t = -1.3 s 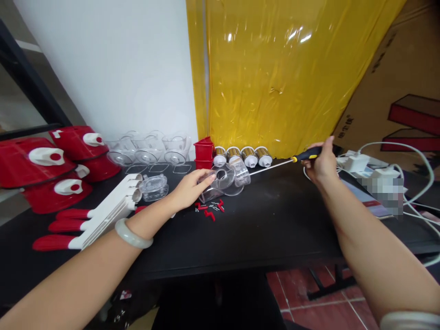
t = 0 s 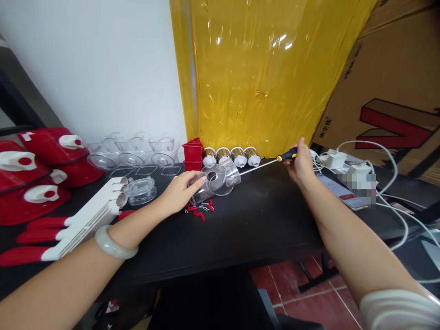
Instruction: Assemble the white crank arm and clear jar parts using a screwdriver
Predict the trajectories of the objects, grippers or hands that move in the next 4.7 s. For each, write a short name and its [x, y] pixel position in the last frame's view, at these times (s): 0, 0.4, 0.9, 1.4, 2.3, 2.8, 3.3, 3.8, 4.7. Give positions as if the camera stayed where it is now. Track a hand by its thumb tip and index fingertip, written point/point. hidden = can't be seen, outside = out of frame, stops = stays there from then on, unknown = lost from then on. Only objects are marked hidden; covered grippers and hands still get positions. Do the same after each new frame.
left hand: [206, 177]/[206, 176] [205, 176]/[206, 177] [203, 175]/[203, 174] [202, 173]/[204, 177] stops
right hand: [304, 136]/[295, 146] [302, 137]/[295, 144] [301, 139]/[294, 146] [303, 139]/[293, 145] [299, 139]/[294, 144] [307, 138]/[292, 145] [311, 139]/[293, 144] [313, 141]/[294, 145] [306, 136]/[292, 145]

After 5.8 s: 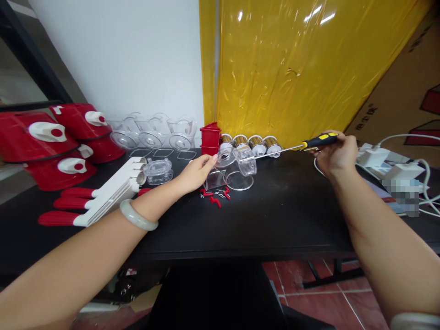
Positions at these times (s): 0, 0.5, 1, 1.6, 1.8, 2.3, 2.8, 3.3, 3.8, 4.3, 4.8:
black and yellow screwdriver: [302, 146] [303, 146] [301, 145] [302, 147] [302, 147] [298, 147] [297, 146] [298, 145] [298, 146] [298, 146] [294, 147]
left hand: [217, 156]/[217, 166] [217, 156]/[217, 167] [217, 156]/[217, 168] [217, 157]/[216, 168] [217, 157]/[216, 168] [216, 157]/[215, 169] [216, 157]/[215, 170] [216, 157]/[214, 170] [215, 156]/[216, 156] [215, 158]/[222, 159] [225, 165]/[227, 157]
right hand: [339, 134]/[328, 133] [342, 134]/[329, 134] [335, 131]/[325, 131] [339, 126]/[328, 136] [345, 132]/[327, 133] [335, 134]/[323, 133] [335, 128]/[321, 132] [334, 126]/[323, 129] [332, 125]/[321, 131] [326, 128]/[322, 131] [322, 132]/[318, 136]

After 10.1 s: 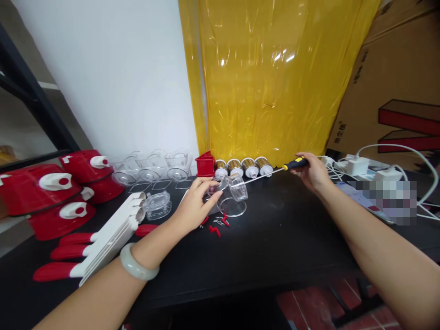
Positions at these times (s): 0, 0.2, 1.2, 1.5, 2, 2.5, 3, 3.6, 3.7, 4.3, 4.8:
right hand: [303, 152]/[298, 156] [313, 148]/[299, 156] [307, 150]/[298, 155] [308, 151]/[297, 156] [307, 151]/[296, 156] [302, 153]/[294, 154] [310, 151]/[296, 155] [310, 148]/[296, 157] [313, 149]/[296, 157] [305, 155]/[294, 158] [308, 153]/[296, 156]

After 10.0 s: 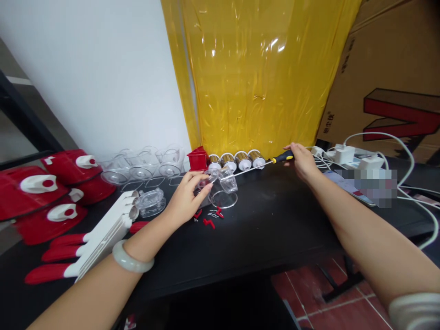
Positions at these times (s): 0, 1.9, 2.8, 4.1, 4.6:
right hand: [290, 143]/[287, 149] [301, 142]/[297, 147] [302, 138]/[294, 149] [293, 142]/[292, 152] [294, 142]/[291, 152]

